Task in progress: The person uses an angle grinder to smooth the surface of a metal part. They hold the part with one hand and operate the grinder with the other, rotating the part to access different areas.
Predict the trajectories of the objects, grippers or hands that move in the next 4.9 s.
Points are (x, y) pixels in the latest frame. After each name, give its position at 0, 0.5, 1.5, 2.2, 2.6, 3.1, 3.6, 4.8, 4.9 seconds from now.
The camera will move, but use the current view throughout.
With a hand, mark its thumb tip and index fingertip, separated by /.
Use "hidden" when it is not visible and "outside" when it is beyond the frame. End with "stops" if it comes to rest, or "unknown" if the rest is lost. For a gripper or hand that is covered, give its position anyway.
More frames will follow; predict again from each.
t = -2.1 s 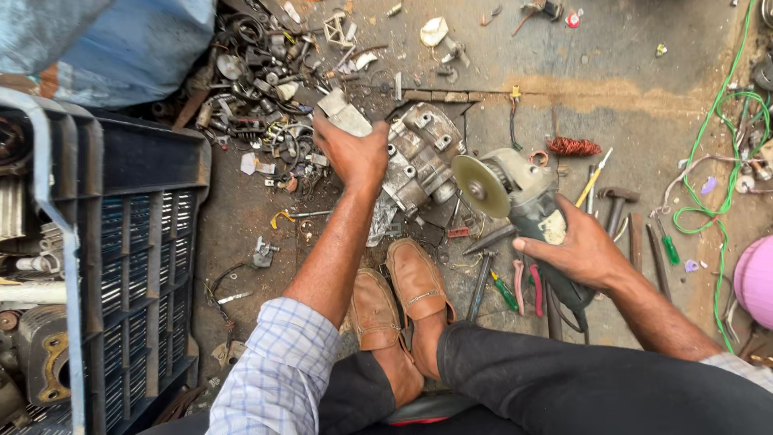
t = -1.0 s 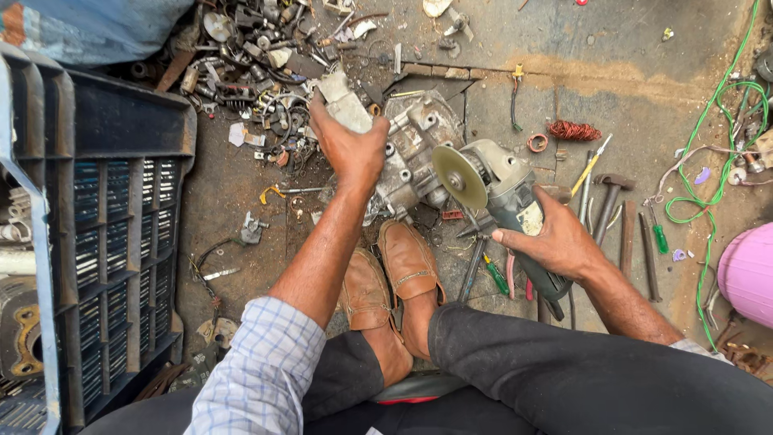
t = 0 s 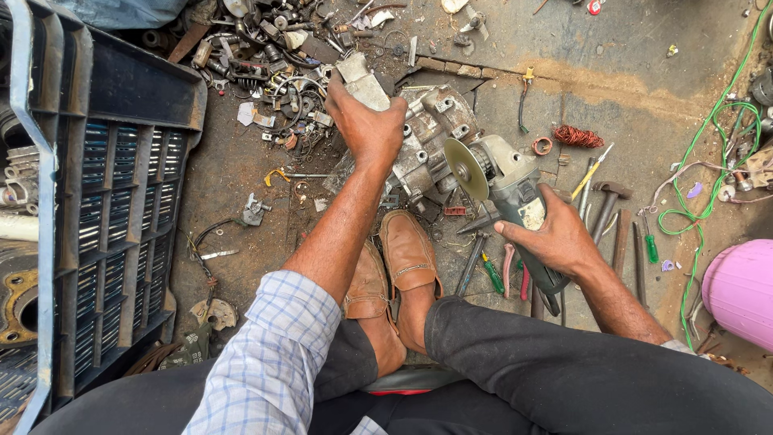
left hand: (395, 101)/(330, 74) (394, 101)/(330, 72) (398, 98)/(329, 73) (398, 93)/(330, 72) (403, 92)/(334, 70) stops

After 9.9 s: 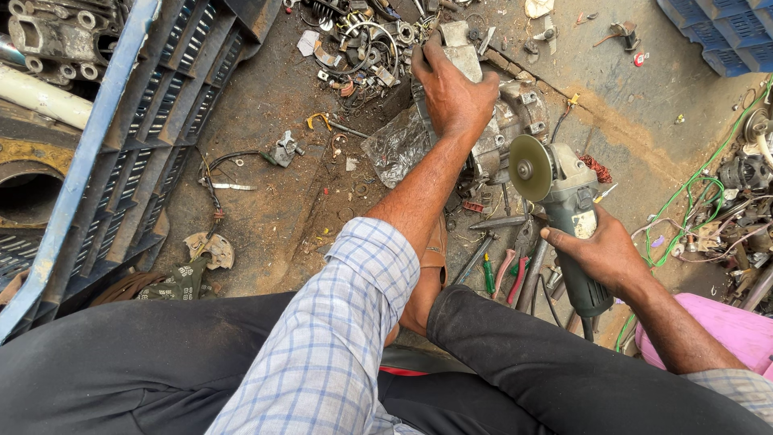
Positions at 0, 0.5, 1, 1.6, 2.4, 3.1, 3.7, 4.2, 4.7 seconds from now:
grey angle grinder with cutting disc: (570, 208) (570, 208) (571, 206) (571, 205) (570, 204) (589, 230) (582, 240) (584, 241) (595, 234)
cast aluminium engine casing: (492, 116) (491, 116) (491, 116) (491, 116) (491, 114) (471, 119) (470, 124) (472, 120) (464, 116)
left hand: (487, 74)/(431, 36) (487, 75)/(431, 37) (487, 75)/(431, 35) (487, 75)/(430, 35) (486, 76)/(429, 34) (475, 77)/(424, 36) (461, 79)/(422, 39) (469, 64)/(416, 38) (460, 60)/(401, 31)
right hand: (548, 235)/(577, 214) (547, 235)/(573, 217) (549, 235)/(577, 217) (549, 234)/(574, 216) (547, 233)/(575, 215) (568, 255)/(582, 237) (567, 265)/(587, 238) (571, 267)/(590, 239) (579, 260)/(586, 238)

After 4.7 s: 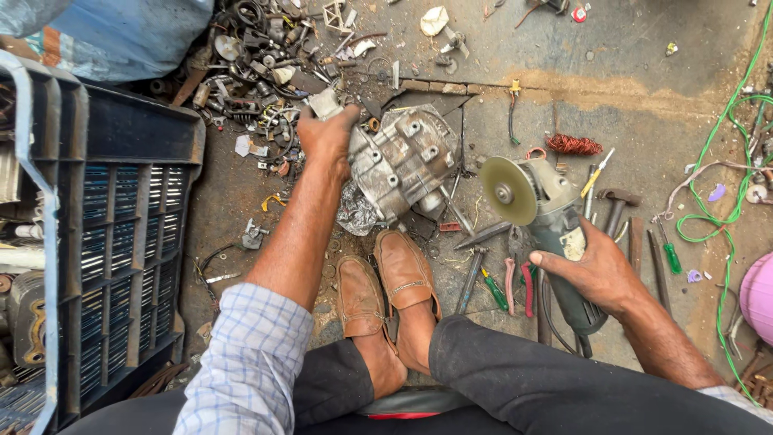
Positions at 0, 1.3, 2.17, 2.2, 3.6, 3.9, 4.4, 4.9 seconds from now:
grey angle grinder with cutting disc: (554, 226) (536, 231) (529, 231) (529, 231) (528, 224) stops
cast aluminium engine casing: (390, 155) (417, 160) (414, 161) (414, 162) (408, 157) stops
left hand: (357, 115)/(309, 108) (400, 122)/(386, 118) (406, 125)/(392, 118) (406, 125)/(393, 118) stops
right hand: (536, 261)/(554, 229) (516, 265)/(563, 218) (508, 260)/(562, 220) (507, 260)/(562, 220) (506, 255)/(542, 225) stops

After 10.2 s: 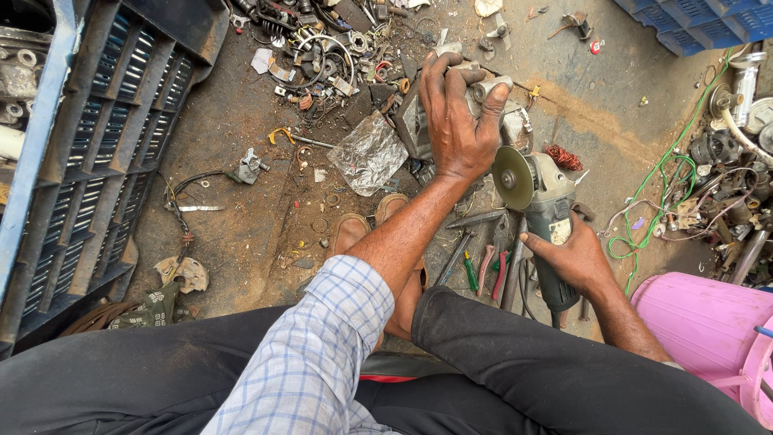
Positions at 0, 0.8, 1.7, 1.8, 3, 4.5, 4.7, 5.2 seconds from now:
grey angle grinder with cutting disc: (548, 213) (556, 224) (583, 228) (584, 229) (593, 230) (603, 234) (606, 236) (595, 231)
cast aluminium engine casing: (473, 120) (472, 118) (485, 133) (475, 136) (421, 203) (424, 210) (451, 202) (450, 162)
left hand: (505, 89)/(481, 80) (500, 85)/(477, 80) (468, 41)/(448, 40) (462, 28)/(440, 38) (401, 195)/(380, 178) (400, 225)/(383, 195) (434, 206)/(416, 180) (438, 130)/(382, 120)
right hand: (527, 239)/(548, 224) (533, 246)/(556, 226) (565, 250)/(580, 228) (565, 251)/(581, 228) (573, 248)/(583, 235) (582, 250)/(592, 240) (584, 252)/(594, 239) (572, 254)/(577, 235)

